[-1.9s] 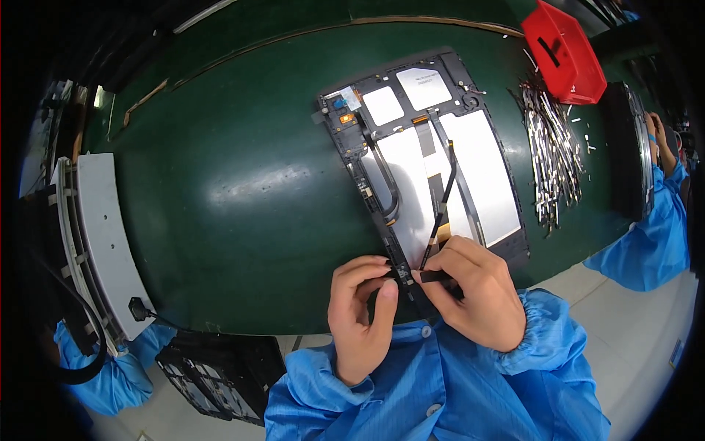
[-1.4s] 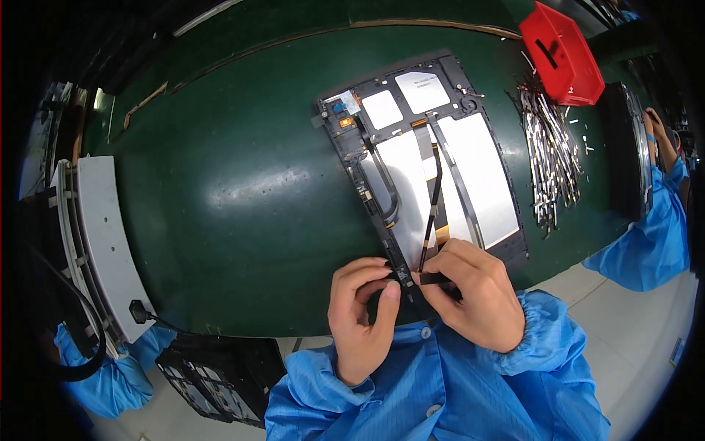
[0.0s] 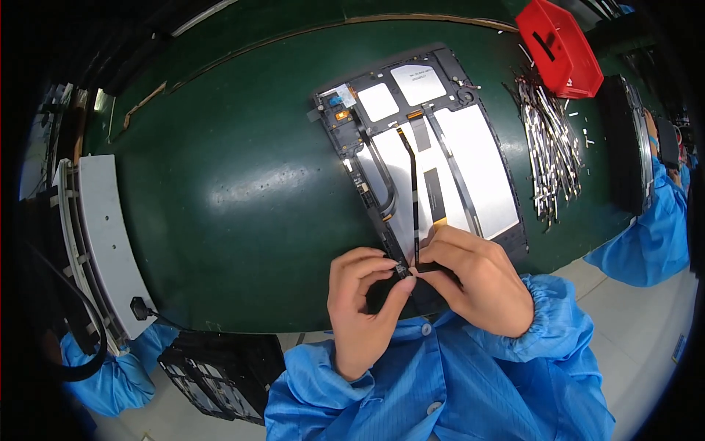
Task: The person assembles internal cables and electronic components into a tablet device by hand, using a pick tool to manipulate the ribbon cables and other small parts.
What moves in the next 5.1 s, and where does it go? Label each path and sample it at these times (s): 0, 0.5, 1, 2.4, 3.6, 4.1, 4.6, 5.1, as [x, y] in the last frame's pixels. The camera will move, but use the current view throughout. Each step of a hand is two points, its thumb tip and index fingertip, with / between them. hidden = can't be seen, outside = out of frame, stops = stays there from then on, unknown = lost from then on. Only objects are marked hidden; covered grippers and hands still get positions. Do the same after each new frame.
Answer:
thin black ribbon cable: [415, 198] [414, 216] [402, 240] [400, 294] hidden [409, 251] [417, 234] [414, 234]
black pick tool: [432, 267] [429, 272] [428, 274] hidden hidden [462, 263] [461, 263] hidden
left hand: [404, 278]/[387, 259] [397, 296]/[391, 279] [401, 308]/[392, 290] [392, 313]/[393, 295] [408, 252]/[401, 244] [404, 244]/[396, 236] [416, 226]/[406, 220] [416, 206]/[409, 201]
right hand: [427, 275]/[426, 260] [426, 279]/[426, 263] [426, 278]/[425, 261] [415, 302]/[414, 286] [545, 206]/[532, 176] [440, 280]/[429, 264] [444, 282]/[429, 264] [437, 283]/[428, 271]

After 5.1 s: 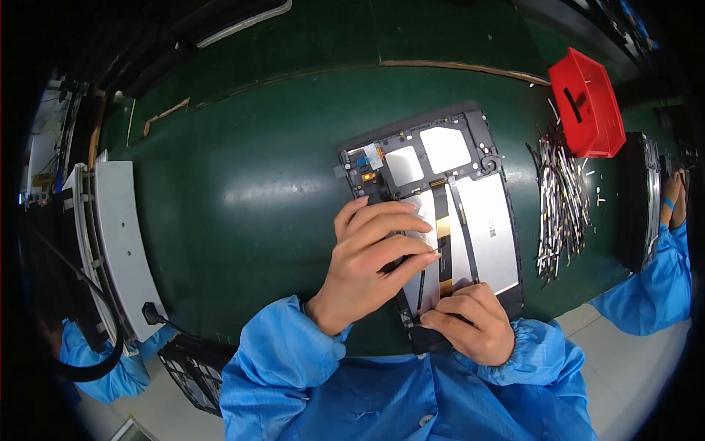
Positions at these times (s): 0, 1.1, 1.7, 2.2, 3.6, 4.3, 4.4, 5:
open black tablet chassis: [435, 220] [435, 220] [435, 220] [442, 227] outside stops
open black tablet chassis: hidden hidden hidden [650, 199] [650, 199] [636, 207] [638, 216] [640, 257]
stack of open tablet chassis: [639, 202] [639, 202] [639, 202] [639, 202] [639, 202] [628, 210] [631, 218] [632, 256]
thin black ribbon cable: [422, 284] [416, 256] [417, 248] [425, 234] hidden hidden hidden hidden
left hand: [427, 259]/[421, 256] [409, 266]/[417, 224] [411, 272]/[363, 207] [428, 337]/[382, 279] [511, 86]/[489, 37] [645, 189]/[600, 190] [642, 198]/[604, 203] [629, 301]/[607, 229]
right hand: [436, 327]/[429, 318] [427, 343]/[428, 310] [420, 356]/[435, 303] [493, 271]/[507, 235] [630, 294]/[621, 269] [627, 273]/[617, 258] [626, 285]/[617, 267] [615, 336]/[604, 325]

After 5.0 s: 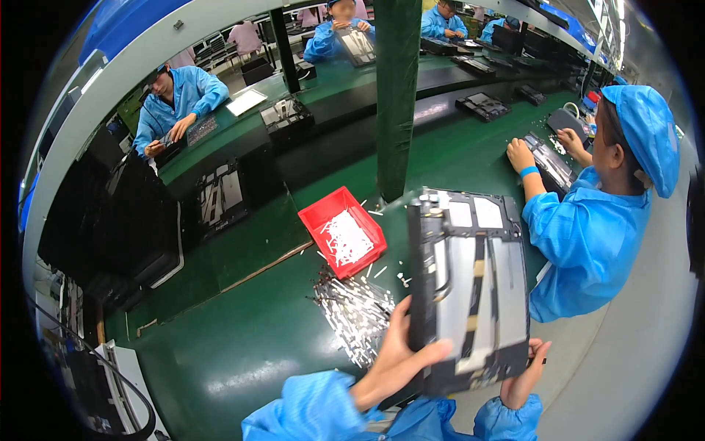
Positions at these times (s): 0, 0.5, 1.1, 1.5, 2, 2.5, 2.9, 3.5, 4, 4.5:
open black tablet chassis: [474, 287] [263, 366] [267, 369] [271, 369] [265, 366] [265, 366] [265, 366] [267, 365] [276, 362] [281, 360]
stack of open tablet chassis: [468, 292] [266, 369] [271, 372] [273, 371] [264, 368] stops
thin black ribbon cable: hidden hidden hidden [387, 315] outside [277, 429] [288, 407] [283, 377] [284, 380] [268, 381]
black pick tool: [540, 361] [406, 360] [400, 333] [408, 312] [323, 434] [301, 431] [291, 424] [283, 421] [282, 424] [274, 421]
left hand: [449, 344]/[411, 300] [247, 423]/[256, 420] [249, 425]/[242, 398] [261, 421]/[252, 401] outside/[284, 439] outside/[256, 427] outside/[277, 432] outside [273, 435]/[273, 432] [285, 433]/[280, 430]
right hand: [550, 343]/[524, 348] [387, 346]/[378, 342] [384, 329]/[392, 315] [390, 314]/[395, 312] outside/[298, 440] [282, 434]/[279, 429] [280, 426]/[274, 418] [287, 426]/[277, 414] [284, 429]/[277, 419] [279, 426]/[273, 417]

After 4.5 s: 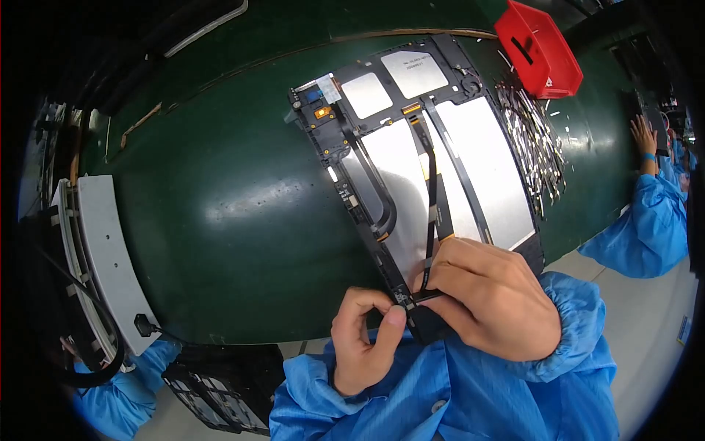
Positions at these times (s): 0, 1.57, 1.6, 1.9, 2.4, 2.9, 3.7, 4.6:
thin black ribbon cable: [433, 209] [414, 353] [400, 344] [337, 340] [350, 294] [422, 267] [409, 257] [409, 221]
left hand: [400, 311]/[390, 305] [418, 319]/[433, 307] [417, 314]/[432, 304] [393, 293]/[383, 294] [405, 265]/[398, 255] [419, 235]/[416, 221] [413, 218]/[411, 214] [430, 307]/[412, 221]
right hand: [436, 304]/[433, 286] [589, 105]/[588, 91] [593, 68]/[591, 60] [560, 108]/[553, 90] [452, 310]/[436, 289] [450, 313]/[432, 291] [447, 312]/[433, 295] [442, 314]/[432, 303]

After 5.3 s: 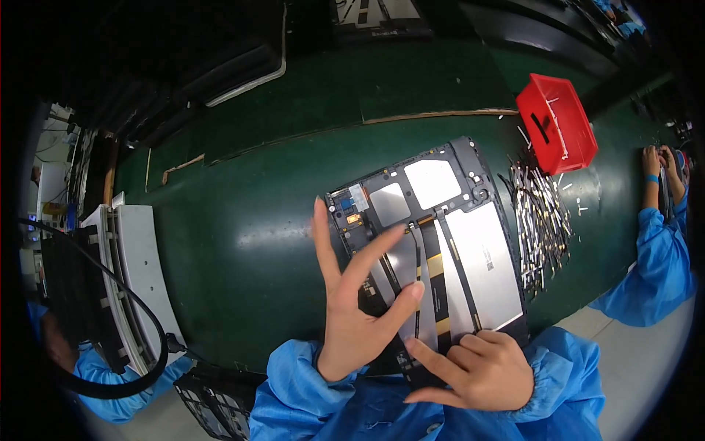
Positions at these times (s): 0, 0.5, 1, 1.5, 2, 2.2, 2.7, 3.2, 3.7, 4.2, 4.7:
open black tablet chassis: [432, 259] [432, 259] [483, 179] outside outside outside outside outside outside hidden hidden
thin black ribbon cable: [419, 281] outside outside outside outside outside outside outside hidden hidden hidden
thin black ribbon cable: hidden hidden hidden hidden hidden hidden hidden [578, 266] [425, 375] [435, 334] [468, 285]
black pick tool: hidden hidden hidden hidden hidden hidden hidden hidden [466, 380] [447, 346] [439, 337]
left hand: [416, 286]/[407, 238] [375, 354]/[348, 287] [396, 368]/[370, 249] [367, 278]/[327, 213] [379, 258]/[355, 207] [358, 270]/[343, 221] [383, 270]/[376, 241] [465, 357]/[472, 325] [431, 371]/[425, 374] [410, 388]/[400, 348] [391, 389]/[411, 354]
right hand: [415, 397]/[416, 344] [501, 318]/[533, 265] [580, 208]/[558, 179] outside outside [454, 59]/[459, 50] [540, 243]/[547, 241] [578, 265]/[583, 268] [439, 393]/[436, 379] [427, 353]/[432, 341] [433, 344]/[435, 329]

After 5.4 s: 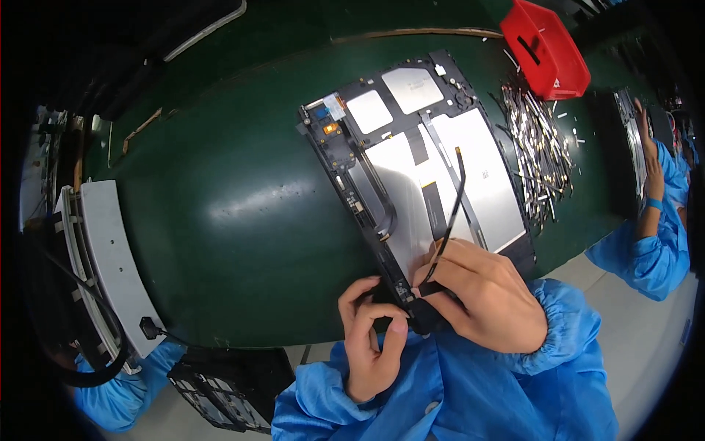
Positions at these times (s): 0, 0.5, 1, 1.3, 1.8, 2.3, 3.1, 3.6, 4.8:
thin black ribbon cable: [452, 218] [448, 226] [429, 213] [423, 217] [401, 317] [423, 319] [415, 292] [410, 277] [415, 253]
black pick tool: [433, 288] [437, 292] [432, 290] [431, 291] [434, 303] [484, 318] [476, 291] [471, 277] hidden
left hand: [403, 319]/[403, 314] [404, 298]/[389, 295] [396, 300]/[386, 296] [400, 297]/[385, 292] [389, 328]/[384, 311] [419, 328]/[419, 308] [407, 275]/[405, 265] [400, 262]/[398, 254] [413, 226]/[414, 219]
right hand: [434, 297]/[432, 281] [432, 302]/[432, 284] [434, 298]/[431, 285] [432, 296]/[431, 283] [413, 310]/[420, 287] [437, 323]/[427, 303] [528, 229]/[523, 203] [443, 296]/[436, 281] [450, 305]/[431, 291]

